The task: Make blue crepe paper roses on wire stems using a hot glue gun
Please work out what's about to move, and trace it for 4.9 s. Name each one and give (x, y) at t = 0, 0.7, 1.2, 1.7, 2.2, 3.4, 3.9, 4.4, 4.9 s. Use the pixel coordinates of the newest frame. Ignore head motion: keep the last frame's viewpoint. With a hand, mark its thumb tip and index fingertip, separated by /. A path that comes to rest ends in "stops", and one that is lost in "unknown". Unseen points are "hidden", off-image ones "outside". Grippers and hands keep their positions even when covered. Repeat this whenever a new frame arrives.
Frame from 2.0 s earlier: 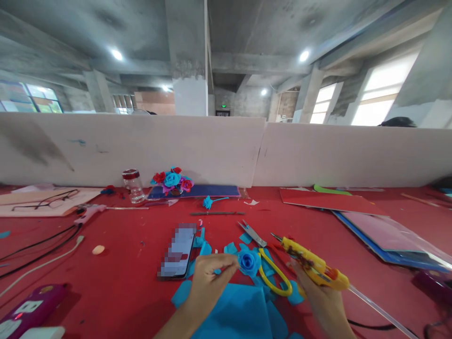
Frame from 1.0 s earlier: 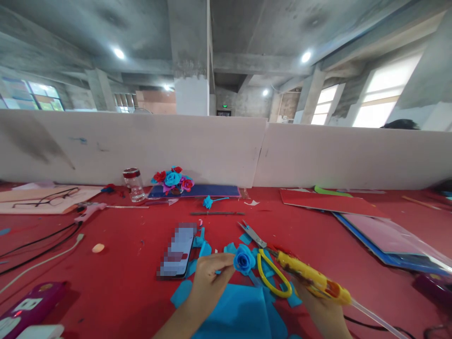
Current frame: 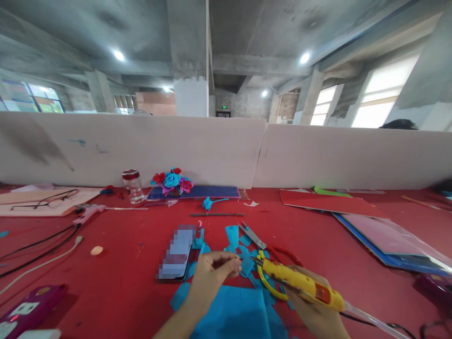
blue crepe paper rose on wire stem: (232, 236) (233, 235) (233, 235) (232, 235) (232, 235) (220, 226) (215, 223) stops
yellow hot glue gun: (304, 283) (280, 254) (280, 252) (281, 257) (283, 253) (327, 249) (327, 254) stops
scissors with yellow and red handles: (267, 255) (267, 255) (267, 255) (267, 255) (267, 255) (267, 255) (259, 249) (267, 257) (278, 253)
left hand: (241, 259)/(241, 262) (243, 260)/(240, 265) (243, 261)/(241, 264) (242, 259)/(239, 264) (242, 259)/(239, 265) (227, 244)/(228, 248) (223, 241)/(223, 242) stops
right hand: (283, 280)/(281, 279) (268, 257)/(266, 255) (269, 257)/(266, 257) (271, 263)/(268, 264) (271, 257)/(268, 260) (333, 259)/(340, 269) (261, 272)/(254, 273) (280, 283)/(263, 262) (300, 272)/(280, 260)

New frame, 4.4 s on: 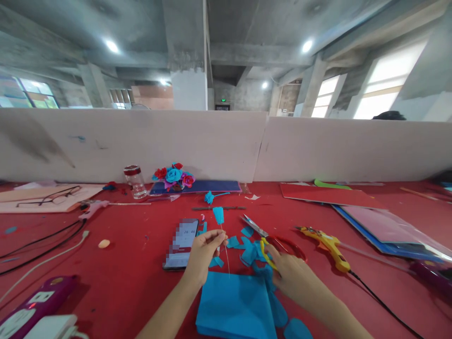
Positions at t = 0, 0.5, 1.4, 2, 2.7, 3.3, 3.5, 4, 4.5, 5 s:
blue crepe paper rose on wire stem: (219, 216) (219, 216) (222, 217) (224, 220) (231, 222) (233, 224) (226, 219) (195, 199) (200, 204) (224, 215)
scissors with yellow and red handles: (270, 245) (280, 241) (286, 240) stops
blue crepe paper petal: hidden hidden (269, 268) (266, 253) (262, 235) (253, 240) (256, 237) (259, 230) (262, 223) (265, 216)
left hand: (226, 233)/(226, 233) (226, 233)/(226, 233) (228, 235)/(229, 236) (231, 236)/(232, 239) (235, 241)/(236, 244) (236, 243)/(237, 245) (230, 236)/(230, 238) (207, 218)/(205, 217) (210, 221)/(211, 221) (228, 233)/(229, 235)
right hand: (281, 270)/(265, 251) (299, 260)/(281, 249) (284, 268)/(272, 264) unknown

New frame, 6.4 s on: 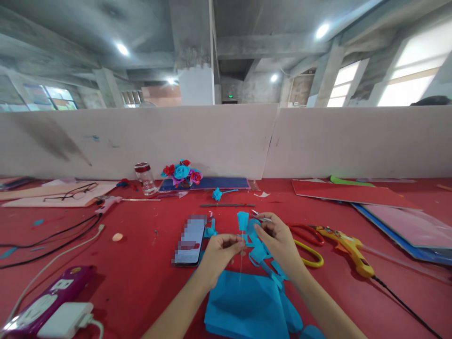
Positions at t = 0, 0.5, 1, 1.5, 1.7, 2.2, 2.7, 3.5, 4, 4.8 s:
blue crepe paper rose on wire stem: (243, 221) (245, 224) (246, 225) (248, 225) (248, 226) (252, 230) (254, 233) (255, 234) (255, 235) (251, 227)
left hand: (245, 241)/(246, 245) (249, 243)/(249, 248) (250, 244)/(250, 248) (252, 245)/(252, 252) (251, 245)/(251, 252) (254, 252)/(252, 255) (256, 255)/(254, 260) (255, 259)/(254, 263) (255, 260)/(255, 262) (252, 251)/(251, 253)
right hand: (255, 223)/(257, 220) (255, 223)/(258, 219) (257, 225)/(258, 217) (252, 231)/(265, 238) (252, 231)/(255, 226) (260, 228)/(258, 223) (258, 228)/(261, 231) (257, 229)/(262, 232) (254, 229)/(259, 230) (271, 217)/(269, 219)

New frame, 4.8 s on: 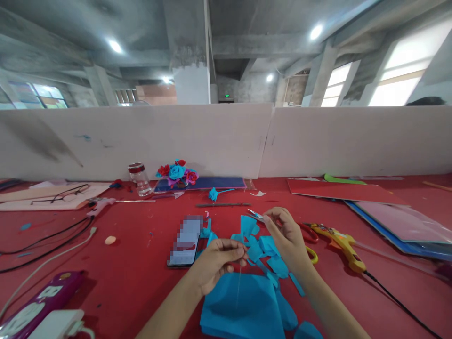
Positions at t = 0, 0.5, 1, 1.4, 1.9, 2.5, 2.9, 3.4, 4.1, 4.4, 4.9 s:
right hand: (267, 216)/(265, 218) (262, 225)/(258, 224) (256, 228)/(257, 227) (256, 227)/(258, 228) (255, 228)/(259, 234) (257, 225)/(259, 229) (256, 227)/(259, 227) (256, 230)/(256, 231) (253, 233)/(252, 235) stops

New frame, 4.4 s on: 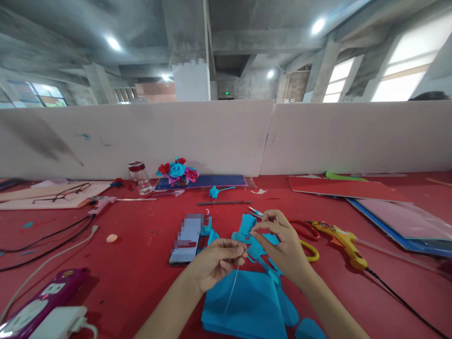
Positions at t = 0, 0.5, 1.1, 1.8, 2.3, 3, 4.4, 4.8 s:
blue crepe paper rose on wire stem: (248, 225) (248, 225) (247, 223) (247, 223) (245, 222) (249, 225) (249, 234) (252, 235)
left hand: (245, 248)/(245, 249) (245, 250)/(245, 250) (245, 247)/(245, 248) (248, 251)/(246, 250) (247, 250)/(245, 248) (245, 245)/(248, 250) (231, 240)/(243, 243) (232, 240)/(244, 243)
right hand: (255, 230)/(253, 232) (254, 230)/(253, 231) (263, 225)/(261, 229) (256, 234)/(246, 231) (256, 232)/(248, 231) (266, 229)/(263, 219) (261, 247)/(259, 243) (259, 244)/(258, 247)

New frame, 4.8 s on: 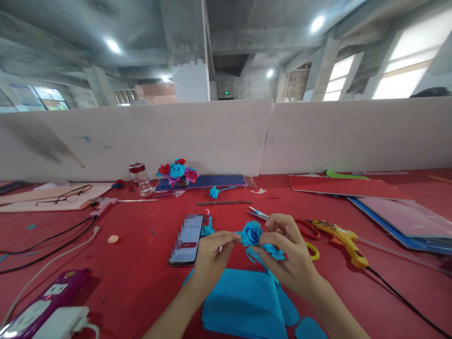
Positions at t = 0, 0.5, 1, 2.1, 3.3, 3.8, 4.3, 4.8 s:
blue crepe paper rose on wire stem: (251, 234) (252, 234) (253, 234) (252, 235) (239, 236) (237, 212) (254, 251) (255, 251)
yellow hot glue gun: (343, 237) (343, 237) (343, 237) (343, 237) (344, 238) (344, 227) (325, 236) (308, 261)
left hand: (232, 239)/(244, 243) (233, 238)/(243, 240) (234, 239)/(244, 239) (231, 238)/(241, 239) (238, 241)/(243, 247) (231, 230)/(235, 229) (238, 246)/(245, 247) (238, 246)/(243, 248)
right hand: (259, 244)/(257, 247) (263, 241)/(257, 243) (269, 238)/(264, 245) (264, 237)/(263, 237) (350, 252)/(358, 254) (345, 232)/(349, 245) (315, 248)/(326, 257) (296, 268)/(296, 270)

